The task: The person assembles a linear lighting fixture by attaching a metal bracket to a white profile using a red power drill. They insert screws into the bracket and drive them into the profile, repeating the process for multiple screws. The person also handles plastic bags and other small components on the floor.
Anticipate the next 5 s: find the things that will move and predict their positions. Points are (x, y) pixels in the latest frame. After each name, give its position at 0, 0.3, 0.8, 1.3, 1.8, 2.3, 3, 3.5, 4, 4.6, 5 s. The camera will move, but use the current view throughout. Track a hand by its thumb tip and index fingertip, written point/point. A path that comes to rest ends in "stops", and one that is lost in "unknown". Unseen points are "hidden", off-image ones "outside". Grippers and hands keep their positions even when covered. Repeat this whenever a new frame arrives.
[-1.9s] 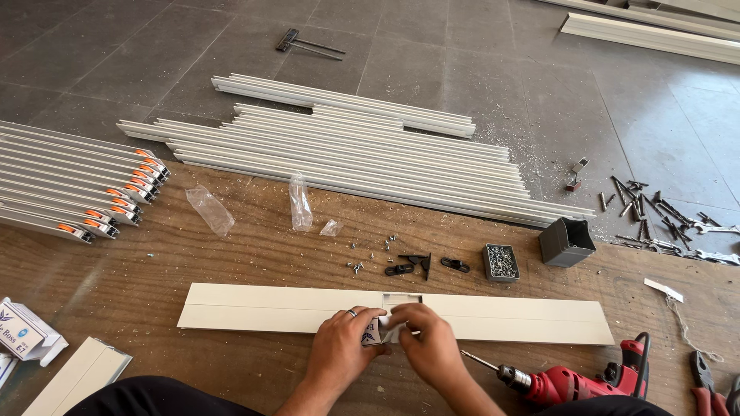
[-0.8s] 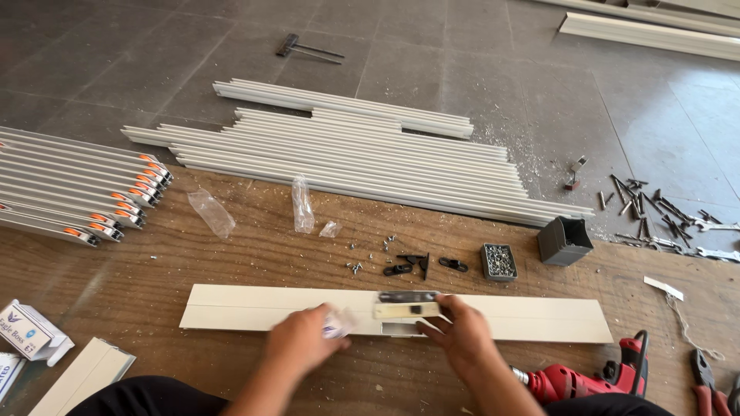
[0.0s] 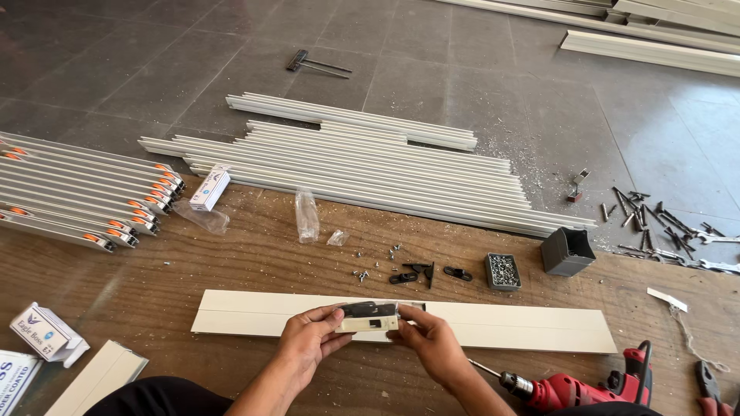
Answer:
cream sliding window latch: (368, 324) (370, 329) (359, 317) (363, 313) (380, 325) (391, 328) (419, 308) (427, 250) stops
cream sliding window latch: (368, 310) (370, 315) (360, 305) (362, 300) (379, 312) (396, 319) (424, 313) (429, 279) (430, 286) stops
long clear plastic sleeve: (368, 315) (371, 321) (362, 310) (367, 305) (365, 315) (356, 313) (276, 285) (250, 277) (166, 282) stops
left hand: (339, 312)/(347, 312) (341, 313)/(347, 315) (334, 308)/(339, 311) (335, 309)/(338, 311) (347, 311)/(349, 315) (343, 298)/(341, 311) (273, 291)/(250, 275) (229, 277)/(221, 277) (314, 286)/(305, 257) (375, 327)/(380, 312) (382, 322)/(382, 320)
right hand: (399, 324)/(391, 311) (403, 324)/(402, 316) (398, 321)/(398, 311) (418, 302)/(409, 301) (414, 309)/(401, 305) (403, 316)/(397, 313) (435, 303)/(427, 304) (435, 269)/(448, 260) (376, 310)/(377, 299) (392, 322)/(391, 305) (390, 322)/(391, 312)

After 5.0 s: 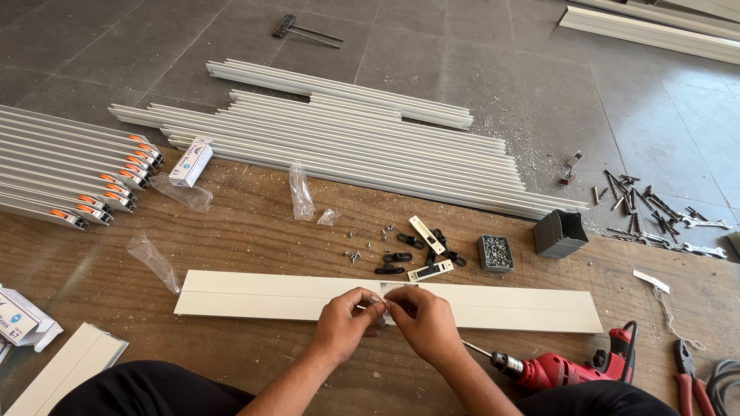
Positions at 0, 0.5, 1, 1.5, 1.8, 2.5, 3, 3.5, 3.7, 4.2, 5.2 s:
cream sliding window latch: (427, 235) (427, 235) (427, 235) (427, 235) (427, 235) (427, 235) (427, 235) (423, 229) (418, 229) (398, 278) (384, 318)
long clear plastic sleeve: (154, 262) (154, 262) (154, 262) (154, 262) (154, 262) (154, 262) (154, 262) (91, 258) (110, 256) stops
small clear screw packet: (380, 300) (373, 320) (357, 306) (348, 273) (356, 258) (360, 256) (269, 188) (259, 222) stops
left hand: (382, 307)/(382, 306) (375, 308)/(382, 316) (348, 286)/(361, 295) (345, 267)/(350, 268) (354, 257)/(355, 249) (363, 255)/(358, 254) (247, 217)/(229, 224) (163, 256)/(117, 252) (197, 247)/(157, 236) (377, 303)/(369, 281) (378, 321)/(384, 309)
right hand: (391, 308)/(392, 298) (382, 316)/(389, 310) (366, 331)/(369, 321) (381, 312)/(390, 297) (397, 302)/(404, 287) (399, 302)/(405, 287) (420, 287)/(426, 276) (427, 240)/(429, 223) (427, 238)/(425, 219) (409, 277)/(403, 268) (398, 312)/(398, 299)

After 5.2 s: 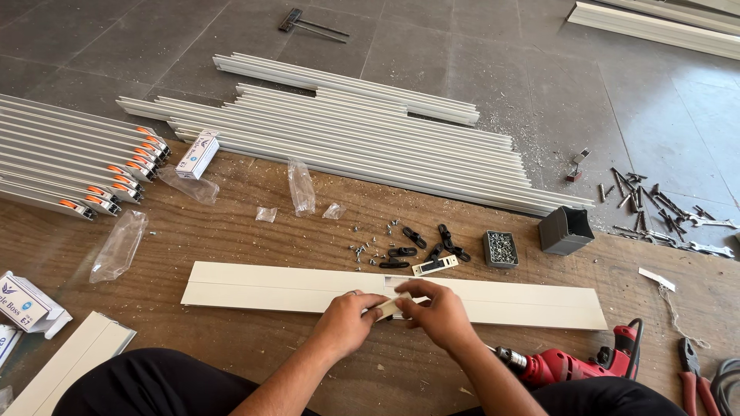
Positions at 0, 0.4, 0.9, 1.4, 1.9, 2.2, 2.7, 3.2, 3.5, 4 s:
cream sliding window latch: (435, 265) (435, 265) (435, 265) (435, 265) (435, 265) (429, 267) (410, 261) (404, 281) (401, 278) (400, 276)
left hand: (382, 312)/(388, 299) (379, 302)/(377, 295) (381, 299)/(381, 297) (381, 303)/(380, 302) (380, 303)/(377, 297) (380, 294)/(376, 287) (387, 272)/(388, 267) (381, 273)/(377, 274) stops
right hand: (403, 302)/(402, 290) (416, 303)/(418, 299) (419, 304)/(421, 302) (419, 307)/(422, 305) (419, 304)/(435, 303) (439, 270)/(429, 256) (424, 262)/(417, 257) (417, 290)/(417, 277) stops

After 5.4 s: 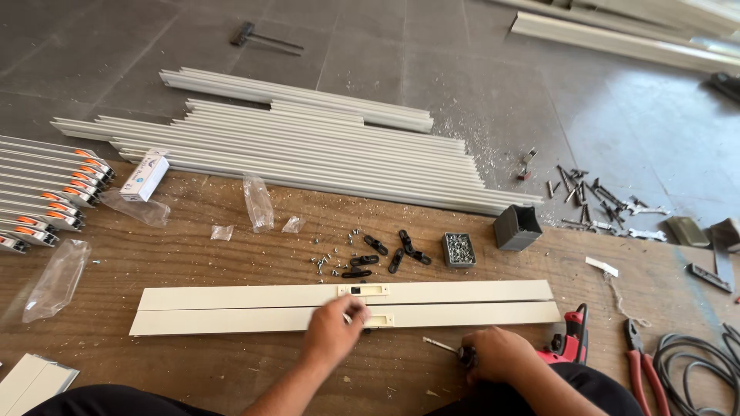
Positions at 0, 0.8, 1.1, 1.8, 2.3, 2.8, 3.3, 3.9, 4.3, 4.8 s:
red power drill: (543, 356) (500, 341) (479, 333) (487, 287) (471, 287) (441, 302) (445, 314) (454, 312) (461, 305) (480, 290)
metal screwdriver bit: (441, 346) (417, 215) (409, 241) (406, 218) (379, 230) (339, 257) (342, 270) (346, 262) (352, 250) (384, 216)
left hand: (367, 313)/(363, 313) (480, 318)/(470, 292) (460, 309)/(478, 307) (313, 257)/(317, 248) (319, 241)/(313, 234) (313, 255)/(321, 255) (316, 263)/(321, 260) (318, 255)/(321, 252) (334, 272)/(333, 253) (353, 329)/(351, 304)
right hand: (473, 378)/(466, 350) (432, 278)/(438, 233) (495, 370)/(495, 311) (520, 306)/(488, 281) (497, 305)/(464, 288) (473, 318)/(442, 308) (481, 328)/(451, 327) (498, 320)/(462, 326) (505, 322)/(462, 317) (514, 307)/(476, 297)

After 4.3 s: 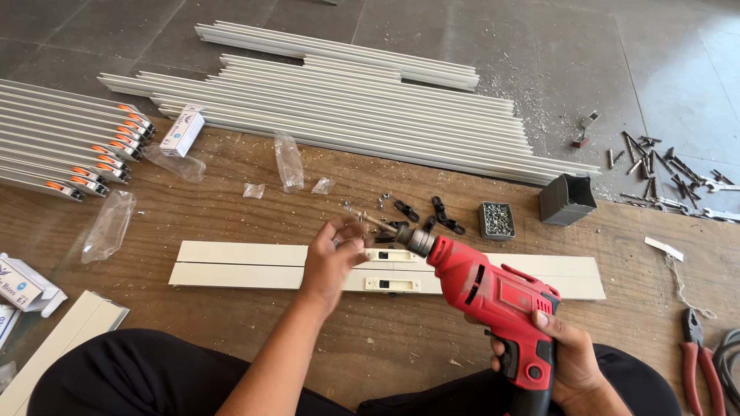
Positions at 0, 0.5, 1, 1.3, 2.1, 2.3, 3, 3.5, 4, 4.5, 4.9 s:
red power drill: (493, 291) (514, 278) (512, 277) (511, 277) (506, 276) (507, 273) (518, 270) (514, 269) (520, 271) (495, 267) (471, 263)
metal screwdriver bit: (379, 223) (416, 189) (413, 189) (414, 192) (407, 195) (409, 197) (419, 275) (414, 272) (425, 274) (413, 277) (405, 277)
left hand: (360, 245)/(360, 225) (377, 302)/(376, 278) (377, 301)/(377, 281) (380, 305)/(380, 279) (384, 299)/(381, 282) (385, 298)/(382, 282) (383, 299)/(381, 282) (377, 299)/(384, 282) (386, 297)/(384, 281) stops
right hand: (541, 313)/(493, 302) (554, 298)/(511, 282) (551, 297)/(509, 279) (549, 298)/(508, 279) (541, 296)/(504, 280) (545, 297)/(512, 283) (535, 301)/(552, 272) (521, 296)/(516, 265) (532, 300)/(534, 271) (496, 299)/(490, 257) (474, 298)/(474, 252)

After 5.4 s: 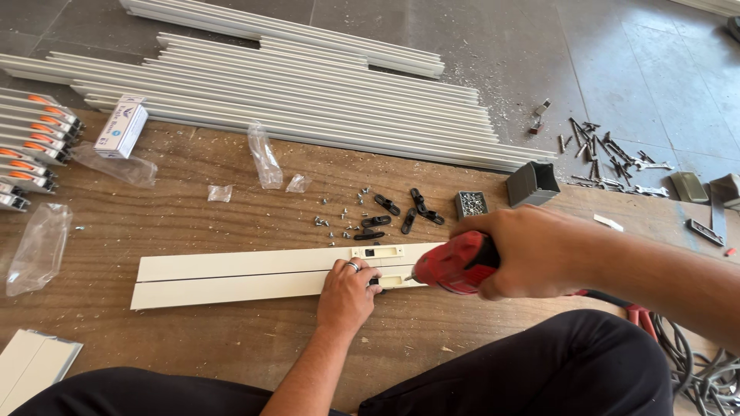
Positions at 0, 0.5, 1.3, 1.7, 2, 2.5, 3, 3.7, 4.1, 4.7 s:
cream sliding window latch: (385, 281) (387, 283) (389, 284) (389, 286) (387, 291) hidden hidden (414, 284) stops
red power drill: (460, 263) (457, 267) (457, 267) (456, 271) (452, 267) (467, 272) (518, 271) (523, 301) (520, 305) (542, 308)
metal screwdriver bit: (408, 278) (409, 281) (411, 283) (413, 286) (411, 289) (413, 284) (415, 280) (406, 269) (404, 265) (310, 226)
left hand: (380, 290)/(377, 278) (380, 292)/(377, 279) (381, 292)/(378, 279) (379, 294)/(376, 281) (387, 299)/(380, 280) (410, 293)/(402, 284) (414, 286)/(402, 283) (383, 272)/(387, 267) (381, 265)/(383, 260) (311, 228)/(313, 219)
right hand: (485, 306)/(451, 250) (493, 302)/(449, 247) (494, 301)/(453, 248) (496, 303)/(451, 252) (475, 302)/(458, 241) (480, 304)/(470, 259) (530, 300)/(513, 264) (554, 312)/(536, 307) (550, 319)/(529, 321) (559, 309)/(535, 293)

